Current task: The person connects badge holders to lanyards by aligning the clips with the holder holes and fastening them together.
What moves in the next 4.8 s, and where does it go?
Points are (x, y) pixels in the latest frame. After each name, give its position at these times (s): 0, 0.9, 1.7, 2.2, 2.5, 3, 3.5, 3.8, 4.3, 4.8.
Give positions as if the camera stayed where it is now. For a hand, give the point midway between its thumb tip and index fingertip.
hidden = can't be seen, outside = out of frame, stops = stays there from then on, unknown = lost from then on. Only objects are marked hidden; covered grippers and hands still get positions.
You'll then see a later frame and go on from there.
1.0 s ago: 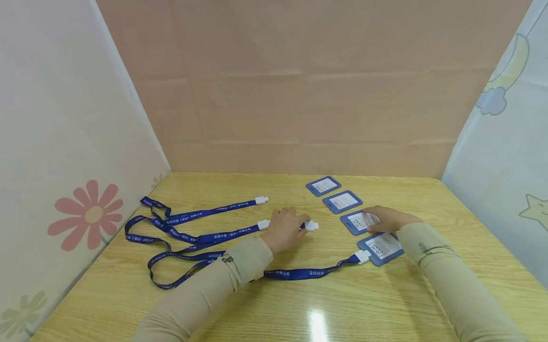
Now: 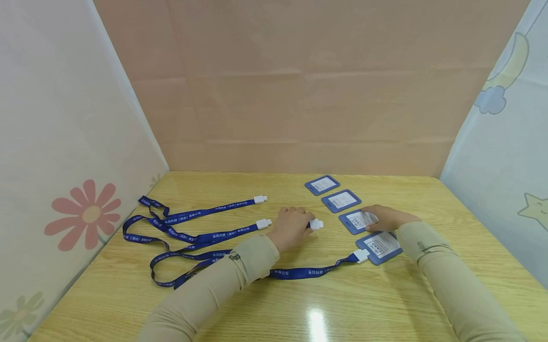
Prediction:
blue lanyard with white clip: (207, 256) (214, 254) (216, 254) (219, 254) (219, 254) (222, 254) (223, 254) stops
left hand: (319, 228) (327, 229) (326, 229) (327, 228) (328, 229) (330, 230) (332, 230) stops

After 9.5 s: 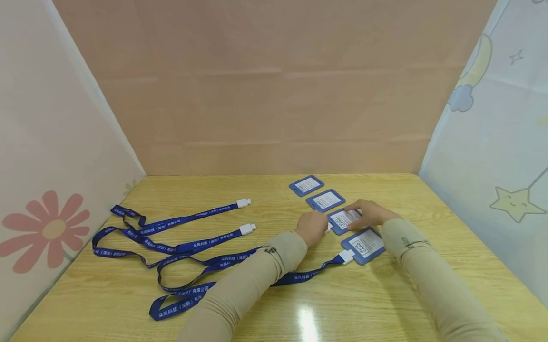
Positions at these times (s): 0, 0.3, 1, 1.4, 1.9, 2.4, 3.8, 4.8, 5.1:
blue lanyard with white clip: (220, 259) (220, 259) (220, 259) (221, 260) (218, 261) (213, 263) (233, 259) stops
left hand: (329, 233) (329, 233) (328, 234) (330, 233) (328, 240) (316, 234) (251, 235) (250, 227) (253, 225)

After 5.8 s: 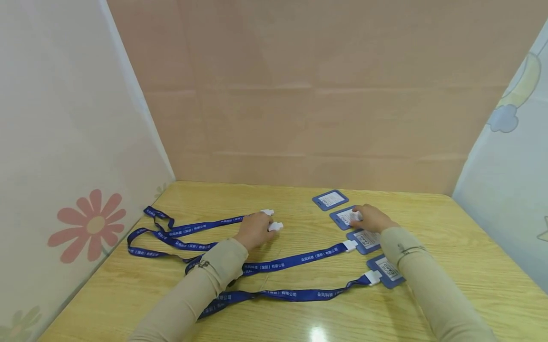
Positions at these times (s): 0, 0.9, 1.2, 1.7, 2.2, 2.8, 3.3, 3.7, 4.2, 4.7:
blue lanyard with white clip: (197, 247) (198, 247) (198, 248) (199, 248) (199, 249) (201, 246) (203, 245) (205, 245) stops
left hand: (278, 233) (278, 233) (278, 234) (279, 235) (279, 235) (281, 234) (285, 232) (287, 230) stops

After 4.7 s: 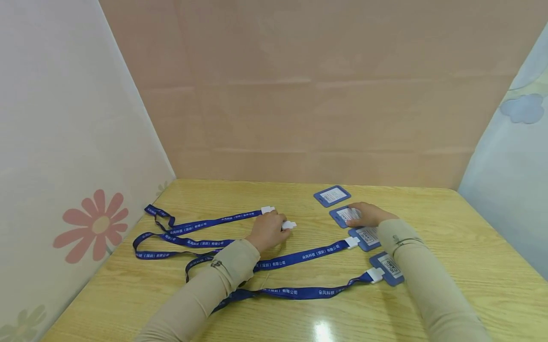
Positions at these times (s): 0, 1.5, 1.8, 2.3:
blue lanyard with white clip: (209, 244) (217, 244) (219, 244) (223, 243)
left hand: (292, 230) (302, 230) (305, 229) (309, 228)

